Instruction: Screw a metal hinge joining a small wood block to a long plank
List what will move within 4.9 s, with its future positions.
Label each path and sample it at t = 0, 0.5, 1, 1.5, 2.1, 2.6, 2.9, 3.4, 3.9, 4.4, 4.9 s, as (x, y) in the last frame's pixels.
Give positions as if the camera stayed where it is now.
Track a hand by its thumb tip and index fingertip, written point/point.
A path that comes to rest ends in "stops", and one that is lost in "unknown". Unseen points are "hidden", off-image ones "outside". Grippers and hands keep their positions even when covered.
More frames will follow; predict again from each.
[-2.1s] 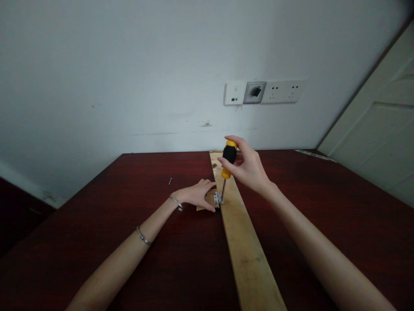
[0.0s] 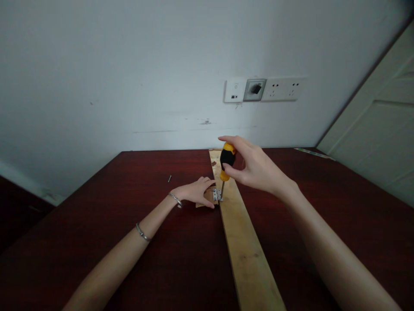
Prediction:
yellow and black screwdriver: (225, 171) (226, 171) (227, 170) (225, 170) (224, 172) (224, 172) (225, 172) (225, 171) (227, 171) (230, 165) (238, 168)
left hand: (214, 210)/(219, 185) (214, 210)/(219, 184) (214, 210)/(220, 184) (214, 210)/(219, 185) (214, 210)/(219, 184) (214, 210)/(220, 184) (214, 209)/(219, 185) (214, 210)/(219, 185) (214, 210)/(220, 184) (214, 210)/(220, 184) (219, 205)/(221, 194)
right hand: (224, 165)/(218, 141) (228, 166)/(219, 143) (229, 165)/(221, 138) (226, 166)/(216, 141) (222, 166)/(217, 145) (222, 169)/(220, 146) (221, 167)/(219, 142) (223, 167)/(220, 143) (225, 164)/(221, 144) (233, 159)/(232, 131) (232, 156)/(234, 137)

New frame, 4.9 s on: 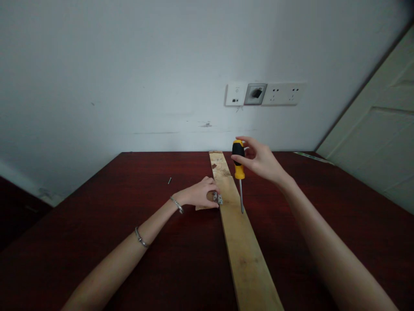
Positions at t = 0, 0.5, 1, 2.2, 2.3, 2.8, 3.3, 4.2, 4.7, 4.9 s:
yellow and black screwdriver: (239, 171) (238, 182) (238, 182) (237, 183) (238, 183) (239, 181) (243, 164) (219, 166) stops
silver screw: (221, 200) (220, 201) hidden (164, 180) stops
left hand: (219, 208)/(221, 197) (221, 205)/(221, 202) (221, 204)/(220, 203) (164, 175)/(163, 178) (163, 178)/(162, 180) (166, 180)/(162, 182) (199, 203)/(202, 184) (207, 216)/(210, 193) stops
right hand: (233, 158)/(235, 140) (230, 168)/(231, 160) (230, 168)/(230, 162) (229, 170)/(229, 164) (230, 170)/(229, 164) (232, 169)/(231, 163) (242, 147)/(244, 138) (219, 160)/(224, 138) stops

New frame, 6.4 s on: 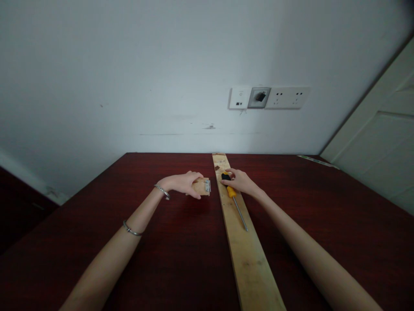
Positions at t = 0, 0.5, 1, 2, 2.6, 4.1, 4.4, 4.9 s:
small wood block: (200, 187) (199, 187) (201, 185) (203, 189) (205, 191) (156, 172) (149, 179) (140, 185)
metal hinge: (208, 186) (207, 185) (209, 184) (214, 188) (216, 182) (216, 177) (213, 178) (207, 180)
left hand: (200, 200)/(204, 182) (199, 199)/(203, 181) (200, 198)/(207, 179) (204, 203)/(209, 183) (205, 204)/(209, 184) (161, 179)/(155, 173) (155, 183)/(149, 172) (163, 178)/(162, 172)
right hand: (222, 181)/(225, 171) (222, 180)/(226, 169) (211, 181)/(207, 179) (210, 186)/(214, 188) (214, 180)/(215, 183) (217, 174)/(219, 179) (214, 177)/(216, 180) (207, 179)/(208, 181)

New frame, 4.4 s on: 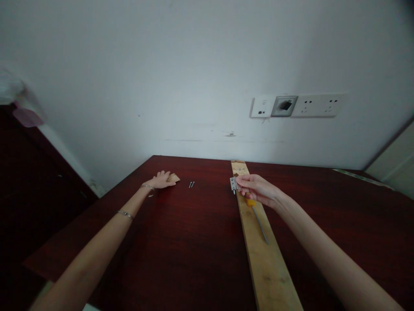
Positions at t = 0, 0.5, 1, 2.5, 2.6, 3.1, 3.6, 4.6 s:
metal hinge: (234, 183) (228, 185) (208, 178) (201, 182) (201, 182) (201, 179) (205, 178) (209, 187)
left hand: (177, 184)/(172, 173) (185, 180)/(184, 174) (201, 172)/(210, 175) (195, 178)/(196, 176) (196, 178)/(197, 176) (197, 176)/(198, 177) (203, 182)/(204, 180) (203, 188)/(206, 186)
right hand: (235, 182)/(237, 185) (227, 183)/(229, 186) (208, 176)/(208, 178) (198, 179)/(199, 183) (198, 179)/(200, 183) (200, 177)/(201, 179) (205, 176)/(205, 178) (209, 187)/(208, 187)

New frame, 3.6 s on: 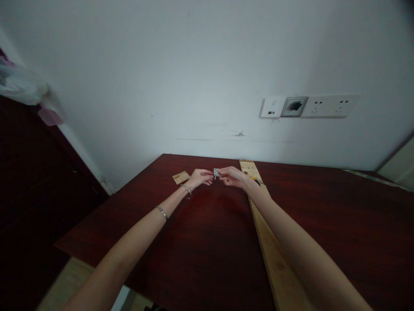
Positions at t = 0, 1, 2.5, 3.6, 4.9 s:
metal hinge: (217, 174) (221, 182) (220, 180) (220, 180) (228, 172)
silver screw: hidden (216, 179) (217, 177) (216, 169) hidden
silver screw: hidden (218, 188) (217, 185) (217, 187) (226, 179)
left hand: (214, 178)/(214, 176) (216, 182)/(218, 181) (219, 174)/(217, 173) (216, 168)/(216, 168) (228, 182)/(228, 182)
right hand: (216, 172)/(216, 174) (222, 182)/(220, 182) (219, 176)/(218, 177) (220, 178)/(218, 180) (230, 170)/(227, 170)

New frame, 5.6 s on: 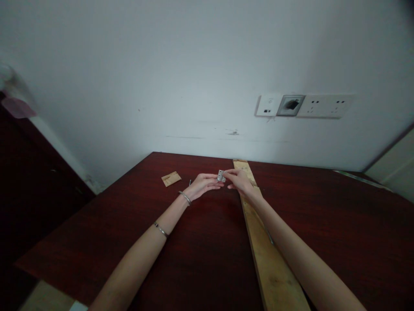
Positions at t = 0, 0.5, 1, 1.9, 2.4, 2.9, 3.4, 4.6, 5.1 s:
yellow and black screwdriver: (258, 192) (258, 192) (258, 192) (258, 192) (258, 192) (258, 192) (258, 192) (258, 192) (260, 201)
metal hinge: (221, 176) (223, 176) (223, 177) (223, 182) (224, 182) (222, 182) (220, 182) hidden (190, 171)
silver screw: hidden hidden (222, 177) (222, 178) (187, 183) stops
left hand: (220, 183)/(223, 179) (223, 181)/(220, 174) (222, 180)/(223, 179) (223, 179)/(223, 177) (188, 185)/(189, 184) (190, 181)/(190, 177) (219, 183)/(219, 184) unknown
right hand: (222, 174)/(221, 174) (223, 174)/(222, 174) (221, 176)/(221, 177) (221, 178)/(222, 180) (222, 179)/(222, 179) (220, 178)/(223, 179) (221, 177)/(218, 178) (248, 161)/(243, 163) (244, 190)/(245, 179)

